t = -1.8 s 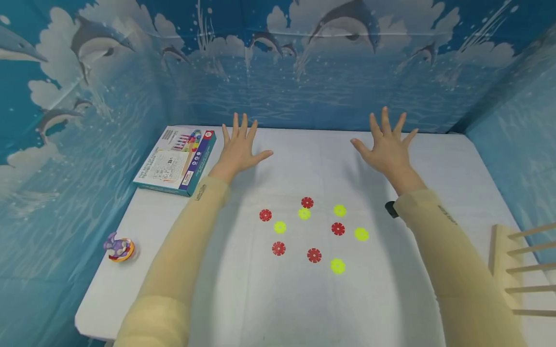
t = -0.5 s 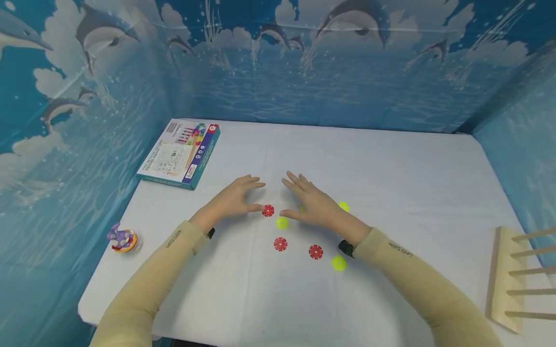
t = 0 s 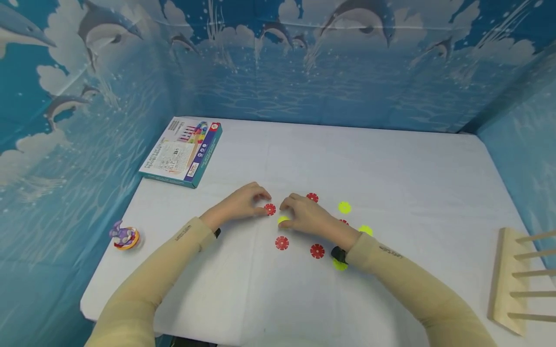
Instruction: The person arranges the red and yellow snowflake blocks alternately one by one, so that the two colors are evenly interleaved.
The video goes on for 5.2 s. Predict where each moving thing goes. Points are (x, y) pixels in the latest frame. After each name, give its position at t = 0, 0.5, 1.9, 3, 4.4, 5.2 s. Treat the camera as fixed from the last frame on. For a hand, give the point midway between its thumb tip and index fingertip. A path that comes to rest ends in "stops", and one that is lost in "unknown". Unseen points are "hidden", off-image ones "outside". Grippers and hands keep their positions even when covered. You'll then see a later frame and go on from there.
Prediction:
red snowflake block: (270, 209) (269, 208) (249, 185) stops
yellow snowflake block: (283, 222) (283, 222) (262, 184) stops
left hand: (278, 207) (279, 211) (260, 184) (266, 181) stops
right hand: (289, 219) (290, 224) (272, 183) (271, 183) (314, 192) (320, 198)

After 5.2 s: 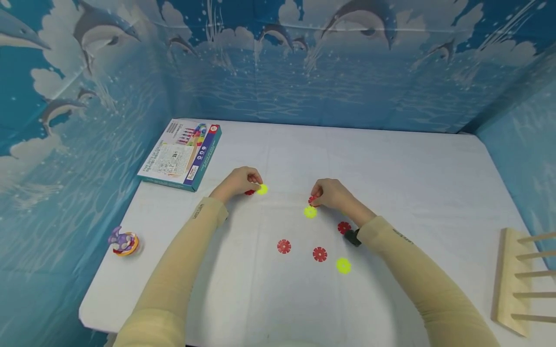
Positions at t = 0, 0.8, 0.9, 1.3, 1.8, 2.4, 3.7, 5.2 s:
red snowflake block: (313, 200) (302, 192) (295, 191) (277, 190) stops
left hand: (269, 186) (269, 186) (269, 186) (269, 186) (269, 186) (269, 186) (279, 189) (280, 189)
right hand: (321, 201) (311, 189) (304, 188) (286, 188) (281, 188) (283, 190) (286, 187) (317, 213)

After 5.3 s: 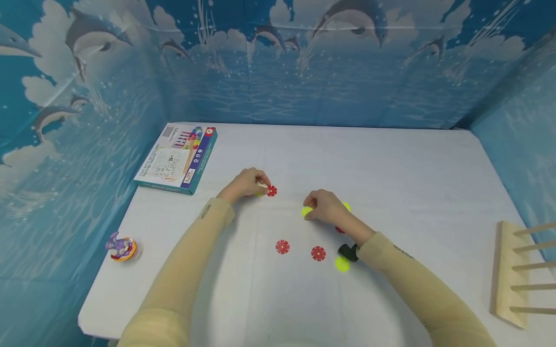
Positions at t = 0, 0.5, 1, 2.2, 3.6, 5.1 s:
yellow snowflake block: (307, 211) (306, 211) (294, 202) (283, 193) stops
left hand: (277, 189) (277, 189) (277, 189) (278, 189) (282, 189) (288, 191)
right hand: (314, 212) (314, 212) (304, 201) (294, 191) (295, 192) (310, 217)

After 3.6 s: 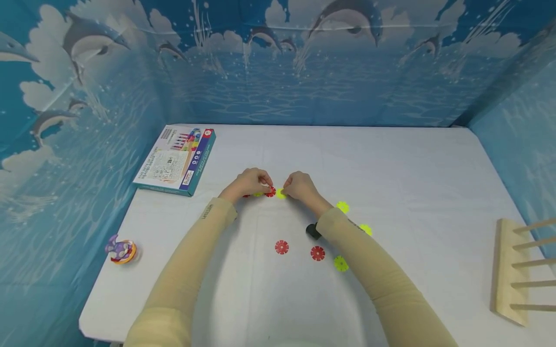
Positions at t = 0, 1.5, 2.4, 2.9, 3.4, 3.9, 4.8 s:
red snowflake block: (318, 254) (318, 254) (318, 251) (317, 251) (312, 221) (298, 193) (295, 192)
right hand: (293, 191) (309, 217) (324, 254) (324, 255) (321, 220) (308, 191) (304, 190)

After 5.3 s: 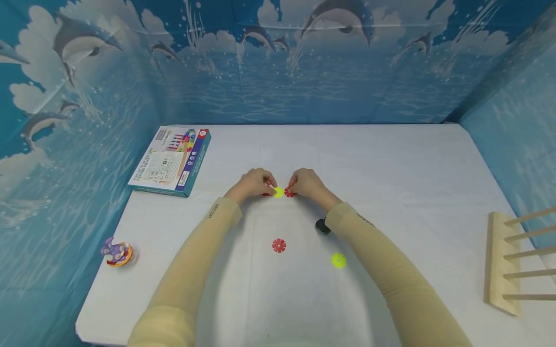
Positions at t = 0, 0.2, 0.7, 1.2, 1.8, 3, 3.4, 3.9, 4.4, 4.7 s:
yellow snowflake block: (337, 206) (337, 206) (337, 206) (337, 206) (337, 206) (337, 206) (332, 202) (311, 191) (302, 193) (301, 193)
left hand: (284, 190) (284, 189) (296, 191) stops
right hand: (299, 191) (299, 191) (301, 189) (303, 187) (339, 192) (347, 208) (341, 200) (321, 189) (311, 191) (312, 192)

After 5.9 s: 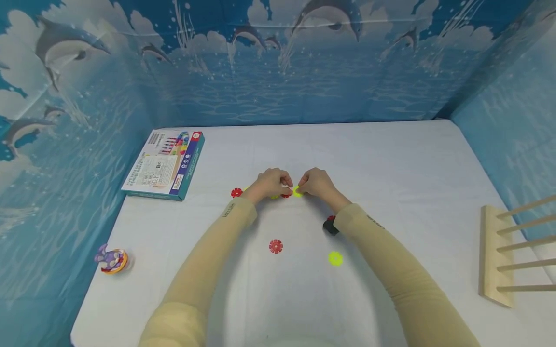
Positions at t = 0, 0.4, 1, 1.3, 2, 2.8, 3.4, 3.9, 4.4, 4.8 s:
red snowflake block: (332, 219) (332, 219) (332, 219) (332, 219) (332, 221) (333, 221) (323, 202) (313, 191) stops
right hand: (308, 190) (308, 190) (316, 192) (332, 204) (339, 223) (341, 223) (333, 199) (322, 187) stops

